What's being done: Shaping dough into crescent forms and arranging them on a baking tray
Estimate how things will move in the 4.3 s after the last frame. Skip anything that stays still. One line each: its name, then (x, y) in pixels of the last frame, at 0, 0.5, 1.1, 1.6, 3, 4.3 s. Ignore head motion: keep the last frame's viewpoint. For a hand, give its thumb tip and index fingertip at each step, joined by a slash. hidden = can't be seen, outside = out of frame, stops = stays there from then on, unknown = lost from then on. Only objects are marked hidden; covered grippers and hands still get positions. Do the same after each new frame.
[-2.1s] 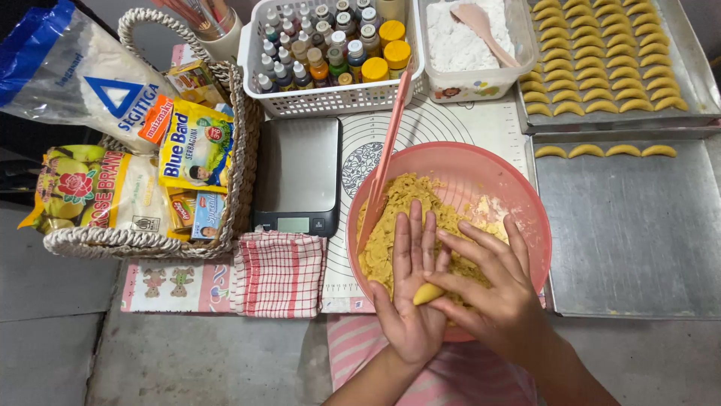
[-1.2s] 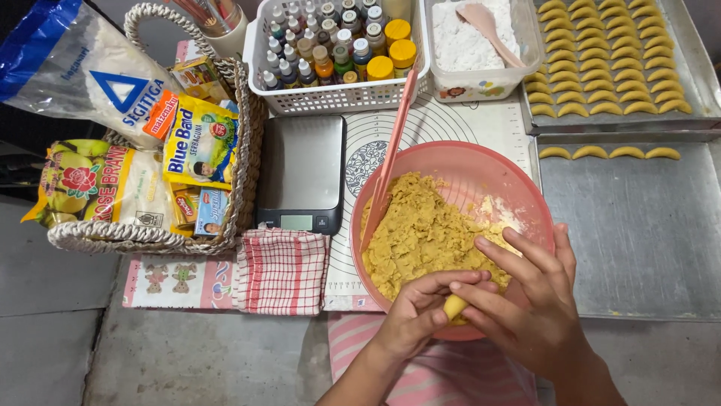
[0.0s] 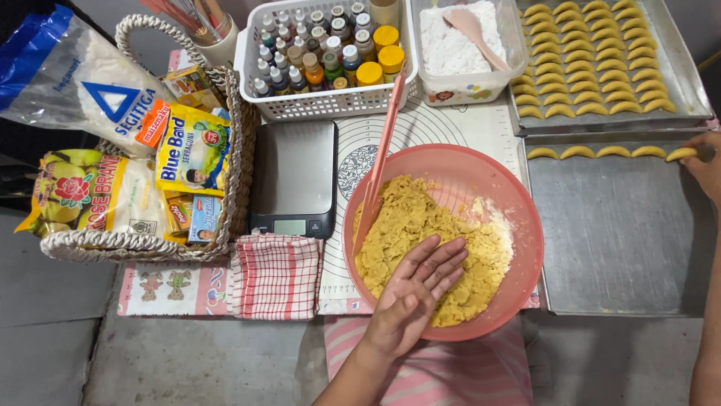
yellow dough crescent: (682, 153) (680, 150) (683, 149) (679, 149) (660, 145) (541, 165)
left hand: (415, 299)/(437, 240) (413, 296)/(434, 241) (412, 289)/(432, 240) (409, 288)/(430, 240) stops
right hand: (680, 150)/(685, 143) (678, 148)/(684, 138) (685, 152)/(680, 135) (676, 147)/(676, 135) (661, 149)/(665, 137) (545, 173)/(557, 160)

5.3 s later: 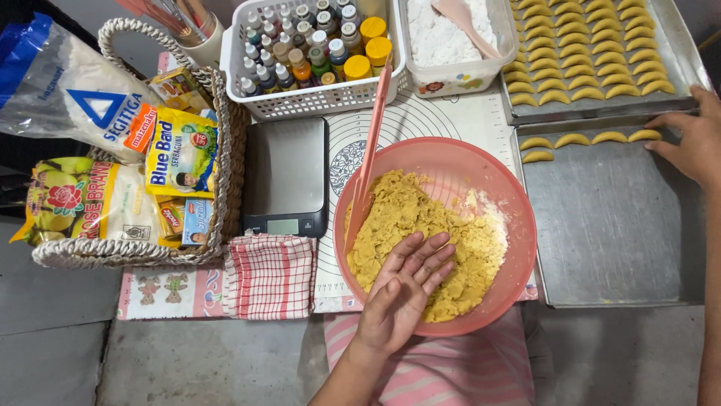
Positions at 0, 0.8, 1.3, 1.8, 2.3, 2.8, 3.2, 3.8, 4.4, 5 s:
yellow dough crescent: (644, 135) (674, 134) (672, 135) (671, 135) (669, 136) (669, 136) (669, 136) hidden hidden (666, 134)
yellow dough crescent: (609, 136) (609, 136) (609, 136) (607, 138) (627, 137) stops
right hand: (647, 142)/(654, 119) (675, 132)/(674, 124) (676, 132)/(671, 119) (610, 141)/(615, 124) (637, 136)/(645, 123) (604, 149)/(609, 125) (579, 142)/(589, 126) (609, 141)/(611, 122) (646, 132)/(615, 112) (646, 147)/(649, 128)

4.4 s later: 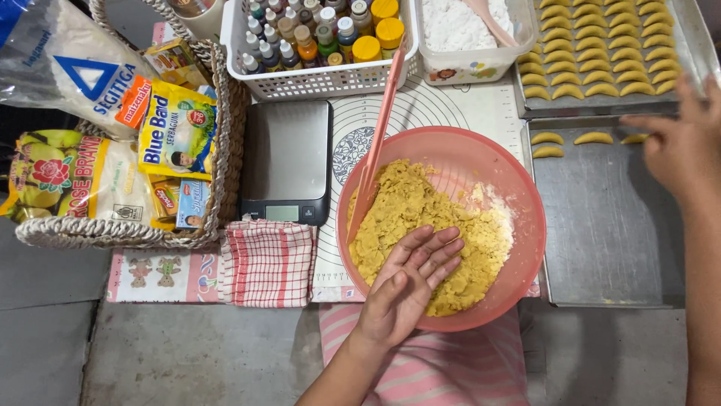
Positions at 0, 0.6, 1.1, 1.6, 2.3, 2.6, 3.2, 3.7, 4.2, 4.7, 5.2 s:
left hand: (405, 274)/(430, 231) (405, 272)/(430, 229) (404, 272)/(429, 229) (396, 283)/(398, 238) (387, 274)/(386, 237) (382, 264)/(385, 229) (395, 240)/(403, 212) (395, 239)/(404, 217) stops
right hand: (656, 133)/(627, 112) (652, 149)/(657, 129) (643, 140)/(658, 126) (554, 164)/(569, 148) (561, 163)/(569, 149) (552, 173)/(550, 153) (452, 292)/(458, 265) (457, 295)/(452, 270) (462, 288)/(454, 278) (462, 277)/(456, 267) (455, 257)/(447, 240)

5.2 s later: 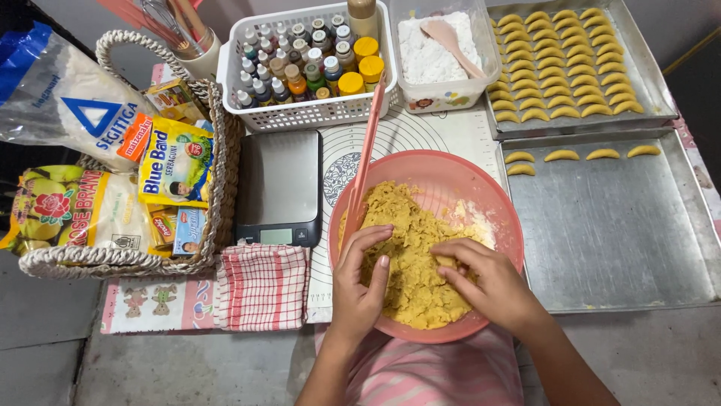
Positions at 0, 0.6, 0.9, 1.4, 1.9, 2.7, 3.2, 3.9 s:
yellow dough piece: (446, 261) (453, 269) (454, 260) (468, 262) (464, 266) (460, 264) (475, 257) (456, 253)
right hand: (440, 270)/(432, 254) (453, 274)/(436, 262) (451, 268)/(436, 250) (454, 272)/(449, 262) (450, 273)/(446, 263) (455, 269)/(442, 265) (474, 261)/(456, 246) (470, 256)/(439, 230)

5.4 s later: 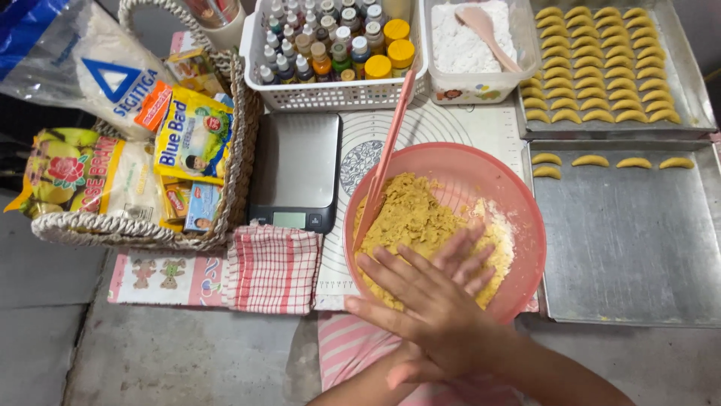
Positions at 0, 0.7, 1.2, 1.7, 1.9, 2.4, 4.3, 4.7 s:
left hand: (424, 271)/(461, 227) (409, 262)/(463, 240) (384, 242)/(412, 211) (404, 253)/(442, 226) (377, 248)/(424, 215) (388, 270)/(420, 209) (401, 241)/(450, 211) (392, 248)/(445, 213)
right hand: (397, 390)/(351, 304) (376, 390)/(326, 307) (364, 401)/(323, 305) (450, 334)/(384, 229) (393, 391)/(346, 300) (427, 265)/(423, 186) (411, 373)/(367, 296) (464, 331)/(391, 230)

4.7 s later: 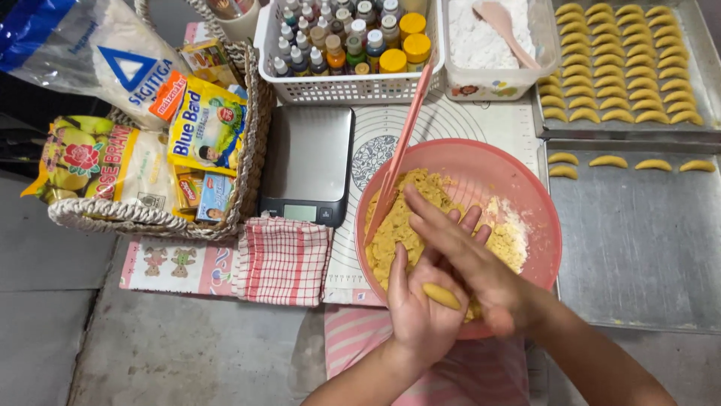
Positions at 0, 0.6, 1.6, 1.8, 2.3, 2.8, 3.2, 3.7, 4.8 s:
yellow dough piece: (442, 295) (442, 303) (439, 293) (439, 291) (419, 298) (429, 329) (444, 337) (458, 336) (605, 177)
left hand: (403, 243)/(459, 208) (407, 247)/(465, 213) (419, 243)/(464, 216) (406, 246)/(445, 222) (367, 278)/(414, 226) (377, 355)/(442, 297) (423, 327)/(463, 282) (455, 368)/(487, 306) (478, 361)/(483, 258)
right hand: (481, 329)/(406, 225) (473, 318)/(378, 243) (396, 374)/(358, 286) (464, 329)/(413, 233) (428, 330)/(430, 267) (432, 328)/(429, 308) (451, 329)/(446, 316) (466, 329)/(460, 315) (601, 183)/(614, 166)

